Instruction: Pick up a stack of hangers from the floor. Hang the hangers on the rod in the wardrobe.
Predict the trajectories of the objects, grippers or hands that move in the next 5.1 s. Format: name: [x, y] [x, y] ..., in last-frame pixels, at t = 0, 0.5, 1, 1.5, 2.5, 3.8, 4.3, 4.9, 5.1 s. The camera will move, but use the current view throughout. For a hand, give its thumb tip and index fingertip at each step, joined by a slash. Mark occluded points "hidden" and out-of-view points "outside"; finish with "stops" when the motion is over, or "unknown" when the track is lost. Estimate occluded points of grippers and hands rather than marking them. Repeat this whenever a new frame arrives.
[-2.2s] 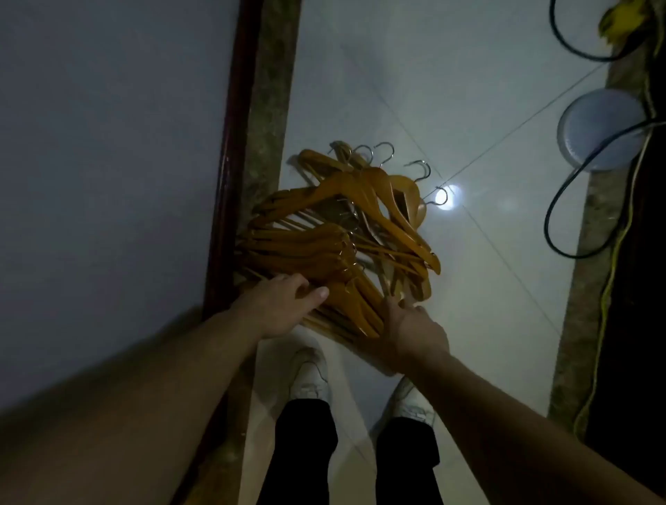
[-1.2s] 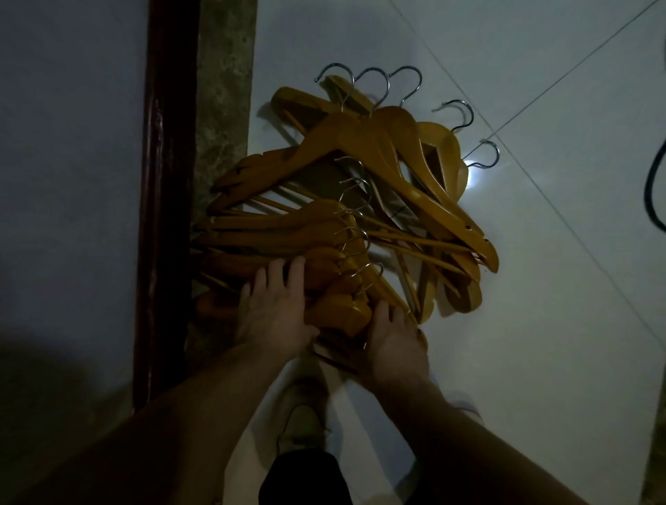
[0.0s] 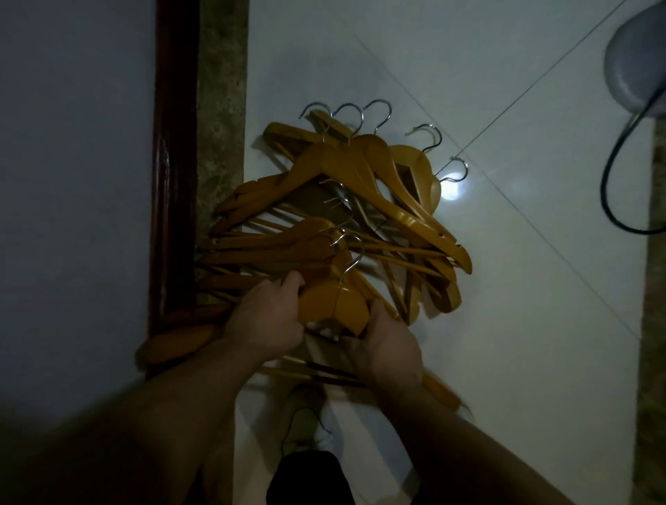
bunch of wooden hangers: [333, 307] [437, 283] hidden hidden hidden hidden hidden hidden hidden
left hand: [301, 319]/[303, 285] [359, 301]/[387, 202] unknown
right hand: [340, 332]/[359, 310] [433, 348]/[454, 289] unknown

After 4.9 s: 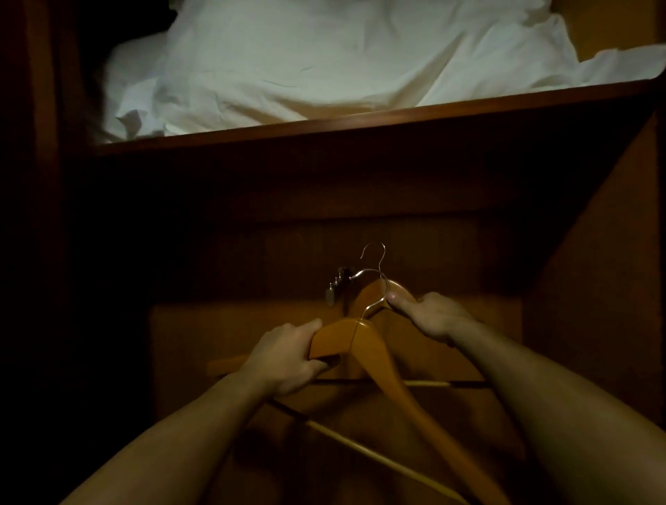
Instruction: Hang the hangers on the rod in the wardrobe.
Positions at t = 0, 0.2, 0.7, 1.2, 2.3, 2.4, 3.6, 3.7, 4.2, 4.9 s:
bunch of wooden hangers: [359, 328] [362, 330] [362, 325] [356, 327] [360, 310] [357, 307] [345, 318] [344, 319] [343, 321] [351, 328]
left hand: [334, 361]/[326, 348] [341, 364]/[337, 346] [350, 350]/[344, 340] [351, 347]/[346, 335] [345, 324]/[338, 317] [334, 320]/[335, 316] [326, 338]/[321, 326] [322, 340]/[316, 322] [308, 343]/[299, 330] [245, 390]/[220, 382]
right hand: [386, 292]/[410, 321] [380, 288]/[405, 321] [368, 297]/[390, 321] [360, 303]/[372, 331] [379, 294]/[375, 323] [368, 317]/[376, 337] [362, 339]/[372, 340] [372, 347]/[382, 345] [379, 366]/[389, 338] [321, 389]/[341, 358]

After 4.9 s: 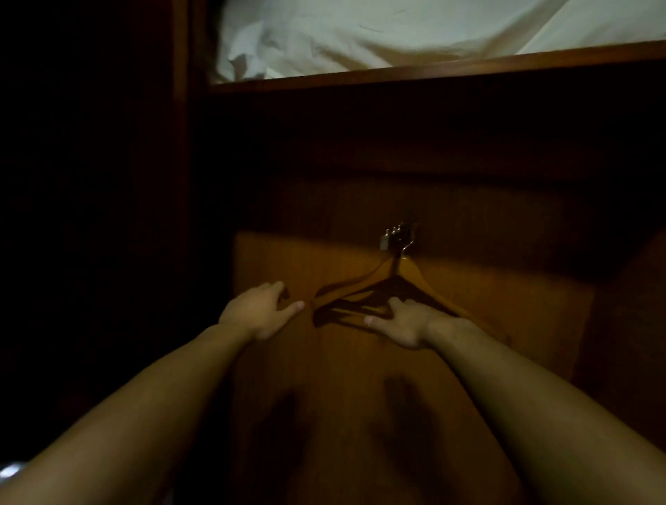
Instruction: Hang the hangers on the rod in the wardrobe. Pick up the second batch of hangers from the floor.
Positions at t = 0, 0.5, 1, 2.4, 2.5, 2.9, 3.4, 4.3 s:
left hand: [304, 299]/[286, 291] [94, 323]/[66, 297] outside unknown
right hand: [364, 313]/[388, 297] [195, 330]/[236, 298] outside unknown

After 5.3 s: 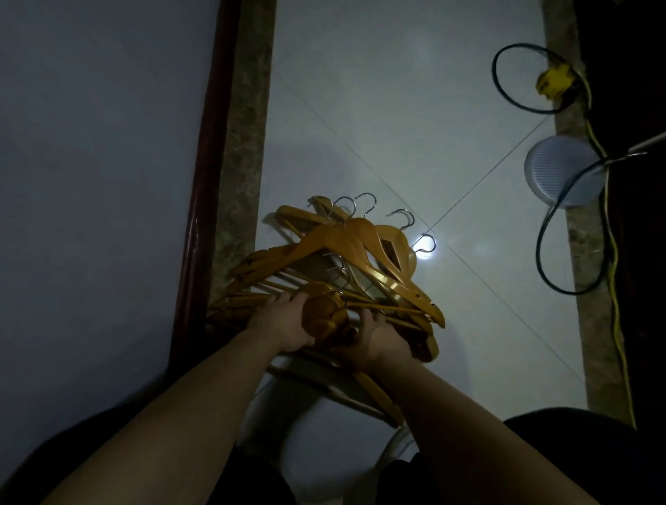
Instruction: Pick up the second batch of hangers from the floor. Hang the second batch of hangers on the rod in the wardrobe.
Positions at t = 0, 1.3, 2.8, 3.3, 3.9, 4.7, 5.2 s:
bunch of wooden hangers: [325, 318] [325, 333] hidden hidden hidden hidden hidden
left hand: [314, 339]/[305, 290] [313, 351]/[315, 310] unknown
right hand: [329, 347]/[355, 311] [315, 339]/[318, 332] unknown

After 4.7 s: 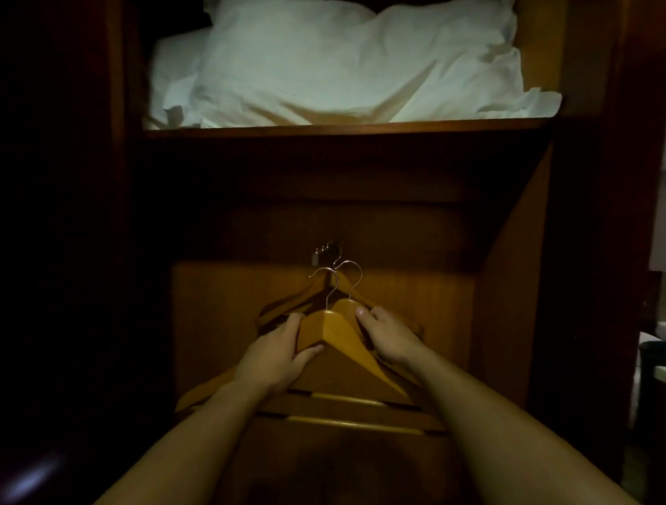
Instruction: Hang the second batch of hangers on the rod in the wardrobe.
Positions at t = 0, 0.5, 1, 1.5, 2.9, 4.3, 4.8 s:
bunch of wooden hangers: [333, 326] [340, 299] [336, 289] stops
left hand: [322, 344]/[308, 313] [333, 312]/[324, 296] [330, 304]/[321, 290] [330, 303]/[321, 287] [328, 291]/[316, 281] [237, 323]/[220, 306] [92, 437]/[47, 399]
right hand: [356, 305]/[358, 318] [360, 276]/[361, 288] [350, 262]/[355, 273] [342, 272]/[345, 284] [335, 288]/[343, 291] [265, 318]/[287, 323] [139, 410]/[176, 392]

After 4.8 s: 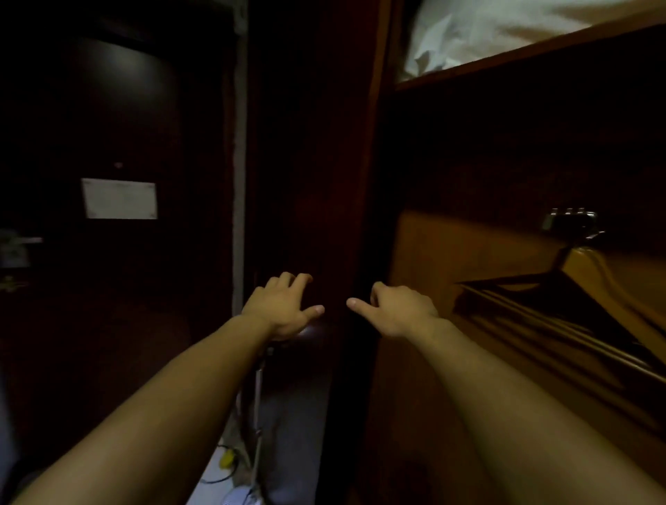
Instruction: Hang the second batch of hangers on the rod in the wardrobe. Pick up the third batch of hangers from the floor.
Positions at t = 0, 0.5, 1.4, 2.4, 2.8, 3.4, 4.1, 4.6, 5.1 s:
left hand: [322, 303]/[309, 272] [93, 322]/[77, 284] outside outside outside outside outside outside outside
right hand: [348, 299]/[375, 302] [122, 312]/[171, 295] outside outside/[27, 493] outside outside outside outside outside

